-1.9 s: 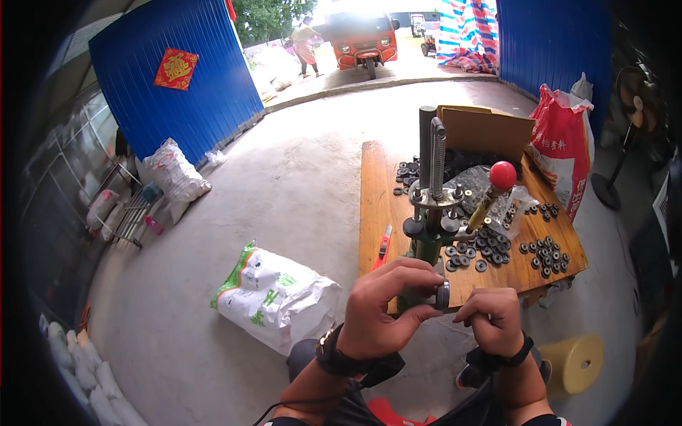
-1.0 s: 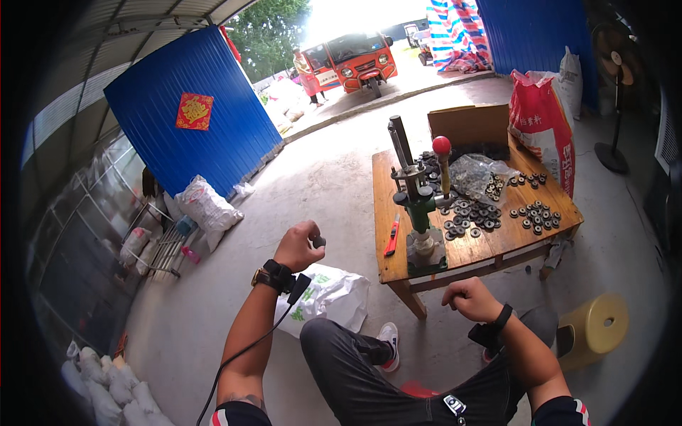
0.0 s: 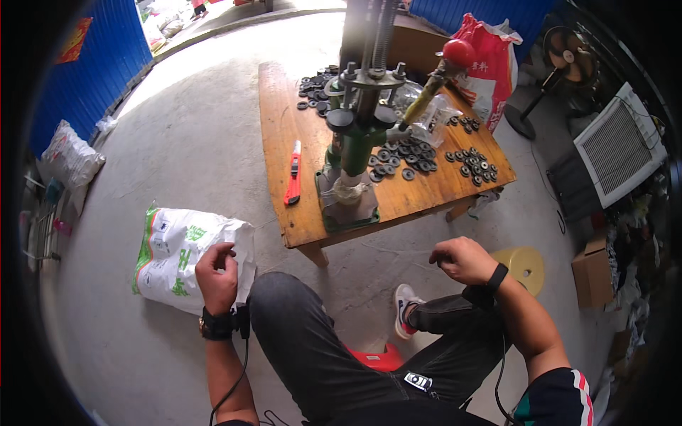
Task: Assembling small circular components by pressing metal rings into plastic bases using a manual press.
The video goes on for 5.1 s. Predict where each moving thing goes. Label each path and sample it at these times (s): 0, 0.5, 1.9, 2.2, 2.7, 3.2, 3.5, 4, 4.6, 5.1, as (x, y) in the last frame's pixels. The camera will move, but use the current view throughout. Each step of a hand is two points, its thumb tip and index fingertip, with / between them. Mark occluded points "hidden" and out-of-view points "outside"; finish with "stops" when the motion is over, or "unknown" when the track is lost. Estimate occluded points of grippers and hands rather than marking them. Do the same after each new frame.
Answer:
black round base with metal ring: hidden (478, 171) (386, 232) (396, 242) (400, 245) (403, 248) (407, 259) (403, 255) (404, 248) (398, 239)
grey round plastic cap: hidden hidden (407, 245) (400, 246) (403, 249) (406, 252) (409, 262) (405, 257) (407, 249) (403, 238)
left hand: (234, 258)/(238, 247) (396, 284)/(410, 275) (377, 237)/(386, 226) (386, 255)/(394, 235) (397, 264)/(403, 241) (394, 268)/(398, 242) (397, 277)/(404, 251) (391, 271)/(398, 251) (397, 266)/(395, 235) (394, 258)/(392, 226)
right hand: (445, 262)/(436, 259) (476, 175)/(480, 165) (412, 246)/(410, 233) (399, 262)/(406, 239) (400, 258)/(403, 224) (402, 256)/(395, 226) (409, 264)/(394, 237) (402, 257)/(391, 238) (402, 257)/(416, 242) (418, 246)/(425, 224)

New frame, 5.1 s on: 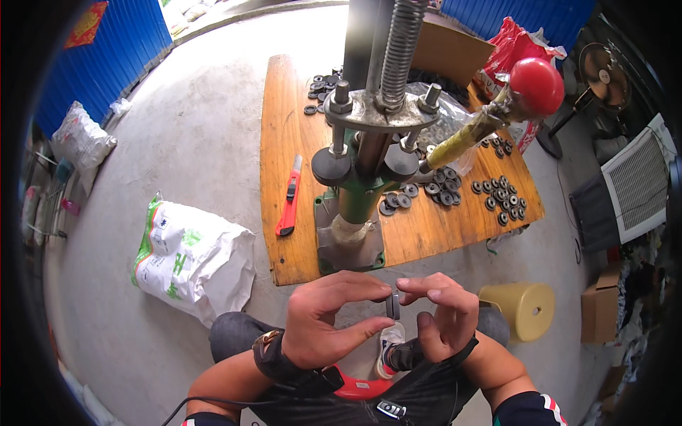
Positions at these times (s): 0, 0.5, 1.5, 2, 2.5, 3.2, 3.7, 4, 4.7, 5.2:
black round base with metal ring: (390, 307) (386, 306) (399, 327) (400, 316) (389, 313) (368, 328) (225, 279) hidden hidden hidden
grey round plastic cap: (395, 307) (392, 306) (402, 329) (406, 318) (395, 314) (373, 328) (225, 279) hidden hidden hidden
black round base with metal ring: hidden hidden hidden hidden hidden hidden hidden (501, 217) (416, 281) (396, 278)
left hand: (382, 326)/(384, 292) (380, 324)/(381, 293) (391, 330)/(389, 319) (386, 328)/(398, 302) (381, 328)/(384, 295) (358, 345)/(363, 316) (236, 309)/(224, 299) (307, 344)/(293, 338) (404, 287)/(411, 277) (396, 279)/(403, 264)
right hand: (413, 314)/(424, 297) (425, 303)/(407, 290) (392, 323)/(402, 313) (414, 314)/(397, 295) (412, 305)/(399, 299) (431, 304)/(419, 314) (441, 293)/(430, 299) (480, 237)/(472, 231) (417, 290)/(415, 268) (442, 203)/(444, 193)

